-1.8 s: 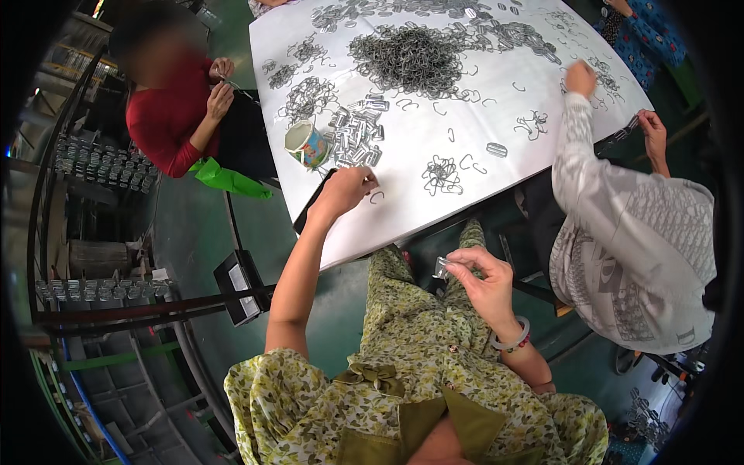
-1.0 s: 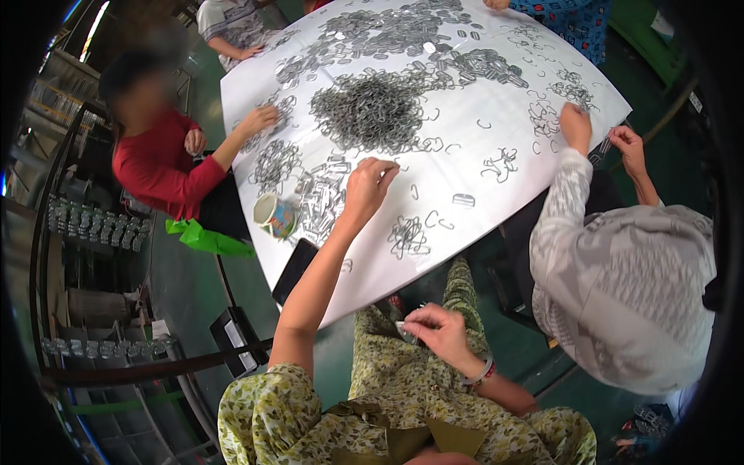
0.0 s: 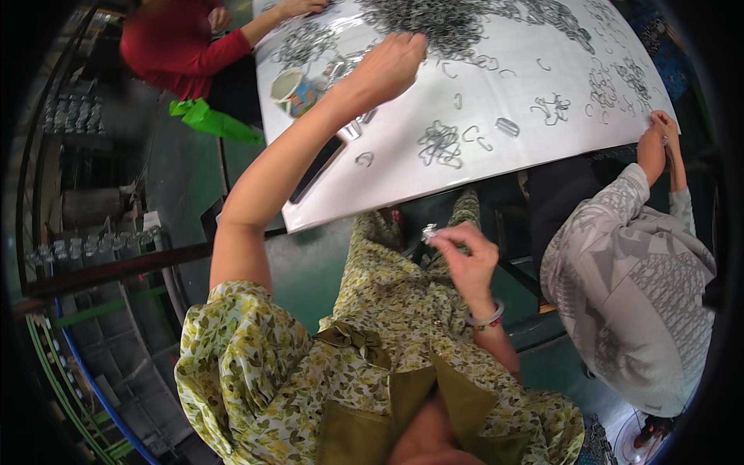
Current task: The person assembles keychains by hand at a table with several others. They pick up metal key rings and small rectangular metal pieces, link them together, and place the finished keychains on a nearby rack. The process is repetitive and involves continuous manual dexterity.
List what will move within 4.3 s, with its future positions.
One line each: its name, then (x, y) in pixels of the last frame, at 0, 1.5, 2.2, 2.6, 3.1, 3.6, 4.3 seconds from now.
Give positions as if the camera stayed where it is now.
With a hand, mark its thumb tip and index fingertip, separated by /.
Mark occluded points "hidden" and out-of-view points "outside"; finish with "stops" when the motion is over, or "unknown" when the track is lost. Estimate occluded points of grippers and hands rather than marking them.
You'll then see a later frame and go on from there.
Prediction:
long chain of metal plates and hooks: (429, 235) (431, 226) (426, 232) (442, 225) (455, 211) (440, 228) (415, 210)
open metal ring: hidden hidden (406, 79) (431, 166) (450, 203) hidden hidden
left hand: (407, 57)/(415, 52) (438, 51)/(439, 49) (407, 78)/(406, 83) (427, 166)/(431, 167) (448, 219)/(446, 210) (428, 236)/(428, 230) (411, 215)/(412, 209)
right hand: (434, 237)/(439, 232) (426, 237)/(432, 232) (433, 230)/(437, 226) (454, 220)/(457, 216) (465, 211)/(470, 201) (481, 159)/(469, 157) (414, 136)/(412, 121)

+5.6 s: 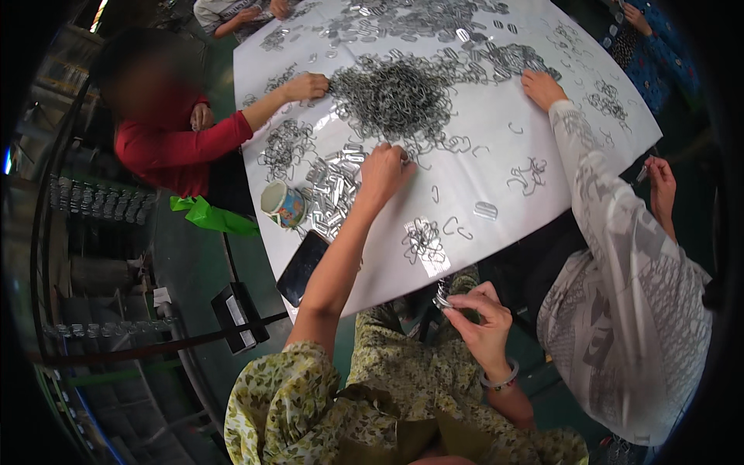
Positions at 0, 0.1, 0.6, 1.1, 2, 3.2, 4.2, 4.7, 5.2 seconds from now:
long chain of metal plates and hooks: (442, 295) (442, 296) (427, 325) (419, 340) (422, 328) (434, 318) (409, 316) (411, 319) (417, 315)
rectangular metal plate: hidden hidden hidden hidden hidden hidden hidden (391, 235) (426, 281)
left hand: (411, 164)/(400, 155) (408, 160)/(400, 153) (427, 181)/(439, 175) (433, 190)/(430, 185) (396, 145)/(394, 145) (448, 307)/(443, 297) (388, 316)/(388, 314) (375, 296)/(377, 290) (425, 304)/(410, 288)
right hand: (448, 310)/(452, 298) (448, 310)/(453, 298) (436, 330)/(439, 322) (426, 345)/(427, 338) (418, 343)/(420, 335) (451, 305)/(453, 292) (348, 178)/(349, 176) (391, 247)/(388, 230) (434, 287)/(433, 274)

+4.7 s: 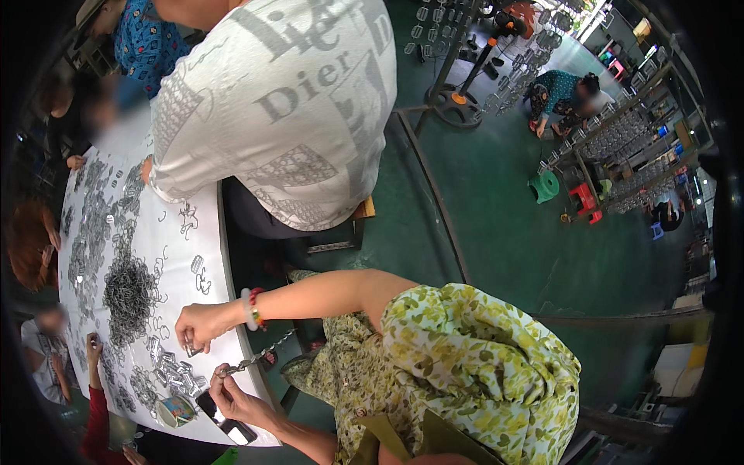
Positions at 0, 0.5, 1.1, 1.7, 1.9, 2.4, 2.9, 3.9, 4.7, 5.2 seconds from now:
long chain of metal plates and hooks: (258, 356) (240, 351) (231, 349) (226, 352) (223, 346) (217, 349) (220, 351) (234, 364) (232, 348) (223, 349)
rectangular metal plate: (192, 346) (210, 336) hidden hidden hidden hidden hidden hidden hidden hidden
open metal ring: hidden hidden hidden hidden (157, 322) (199, 339) hidden hidden hidden hidden
left hand: (223, 377)/(221, 373) (233, 342)/(219, 349) (191, 365)/(185, 362) (156, 332)/(157, 332) (158, 329)/(158, 328) (210, 346)/(202, 347) (225, 356)/(220, 360) (239, 367)/(233, 367) (239, 351)/(234, 350) (225, 355)/(209, 354)
right hand: (199, 350)/(189, 347) (211, 331)/(208, 328) (236, 345)/(228, 340) (231, 346)/(226, 341) (225, 340)/(217, 335) (209, 335)/(201, 330) (192, 341)/(183, 339) (206, 333)/(199, 336) (220, 339)/(211, 334) (231, 345)/(222, 339)

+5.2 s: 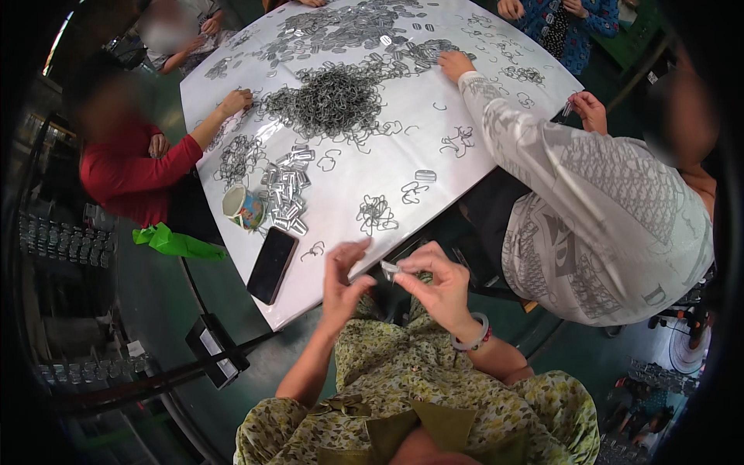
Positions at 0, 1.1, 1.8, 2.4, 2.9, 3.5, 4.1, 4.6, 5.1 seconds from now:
long chain of metal plates and hooks: (389, 271) (395, 298) (375, 312) (377, 305) (394, 277) (428, 278) (607, 439) hidden hidden
open metal ring: hidden hidden hidden hidden (384, 209) (444, 234) hidden hidden hidden
left hand: (370, 263)/(358, 243) (321, 179)/(325, 177) (323, 216)/(321, 216) (356, 137)/(353, 134) (379, 212)/(380, 209) (441, 252)/(437, 239) (623, 325)/(632, 300) (442, 241)/(447, 236) (413, 240)/(420, 231)
right hand: (399, 278)/(402, 266) (402, 308)/(402, 298) (384, 323)/(381, 312) (386, 312)/(383, 300) (403, 271)/(404, 259) (448, 252)/(453, 235) unknown

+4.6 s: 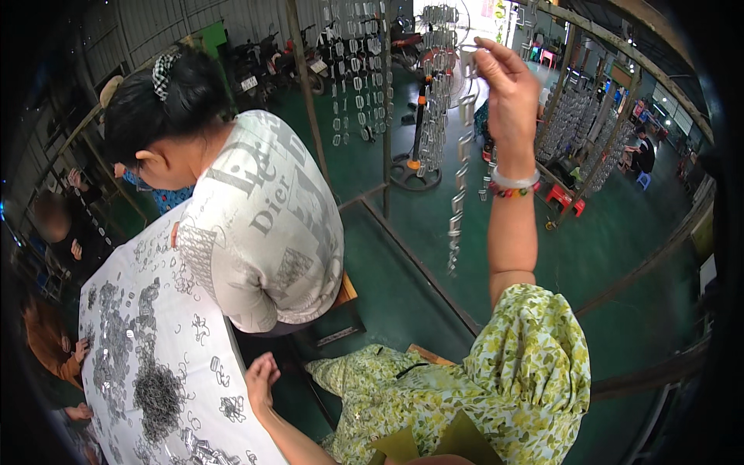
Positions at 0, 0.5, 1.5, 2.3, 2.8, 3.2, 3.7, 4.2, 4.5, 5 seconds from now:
long chain of metal plates and hooks: (462, 157) (516, 122) (490, 153) hidden hidden hidden hidden hidden hidden hidden
short chain of metal plates and hooks: hidden hidden hidden hidden hidden hidden hidden hidden (240, 415) (272, 417)
rectangular metal plate: hidden hidden hidden hidden hidden hidden (230, 447) (240, 430) hidden hidden
open metal ring: hidden hidden hidden hidden hidden (187, 431) outside (259, 460) hidden hidden
left hand: (268, 361)/(269, 355) (274, 380)/(271, 372) (271, 388)/(268, 381) (264, 464)/(265, 463) (201, 421)/(202, 421) (200, 435)/(196, 433) outside (267, 459)/(270, 459) (250, 421)/(247, 422) (275, 421)/(275, 420)
right hand: (479, 54)/(478, 39) (539, 6)/(543, 5) (546, 15)/(556, 4) (244, 278)/(225, 273) (298, 321)/(292, 323) (270, 390)/(268, 398) (246, 450)/(232, 449) (239, 427)/(230, 428) (243, 410)/(233, 410) (279, 413)/(268, 417)

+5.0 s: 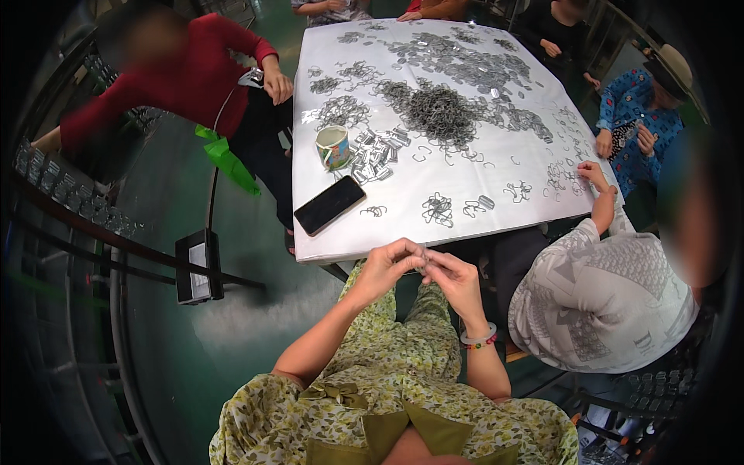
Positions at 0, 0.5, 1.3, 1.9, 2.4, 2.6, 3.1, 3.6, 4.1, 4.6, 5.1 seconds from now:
short chain of metal plates and hooks: (424, 257) (419, 278) (391, 249) (450, 236) (454, 253) (454, 263) (463, 252) (461, 258) (432, 257) (433, 251) (445, 235)
rectangular metal plate: hidden hidden (399, 193) (460, 225) hidden hidden hidden hidden hidden hidden hidden
rectangular metal plate: hidden hidden hidden hidden hidden hidden hidden hidden hidden (426, 186) (453, 221)
open metal ring: hidden hidden hidden hidden hidden (440, 157) (464, 243) hidden hidden hidden hidden
left hand: (420, 261)/(420, 259) (419, 286)/(417, 277) (389, 252)/(386, 246) (447, 246)/(442, 242) (433, 170)/(437, 165) (435, 166)/(436, 164) (458, 246)/(457, 243) (454, 255)/(454, 251) (428, 259)/(429, 255) (428, 252)/(427, 248) (445, 236)/(437, 228)
right hand: (428, 268)/(424, 251) (436, 229)/(431, 219) (393, 197)/(398, 194) (462, 233)/(464, 218) (459, 258)/(466, 252) (457, 270)/(464, 263) (467, 258)/(470, 254) (461, 263)/(464, 254) (401, 162)/(392, 142) (428, 190)/(424, 182) (457, 224)/(461, 216)

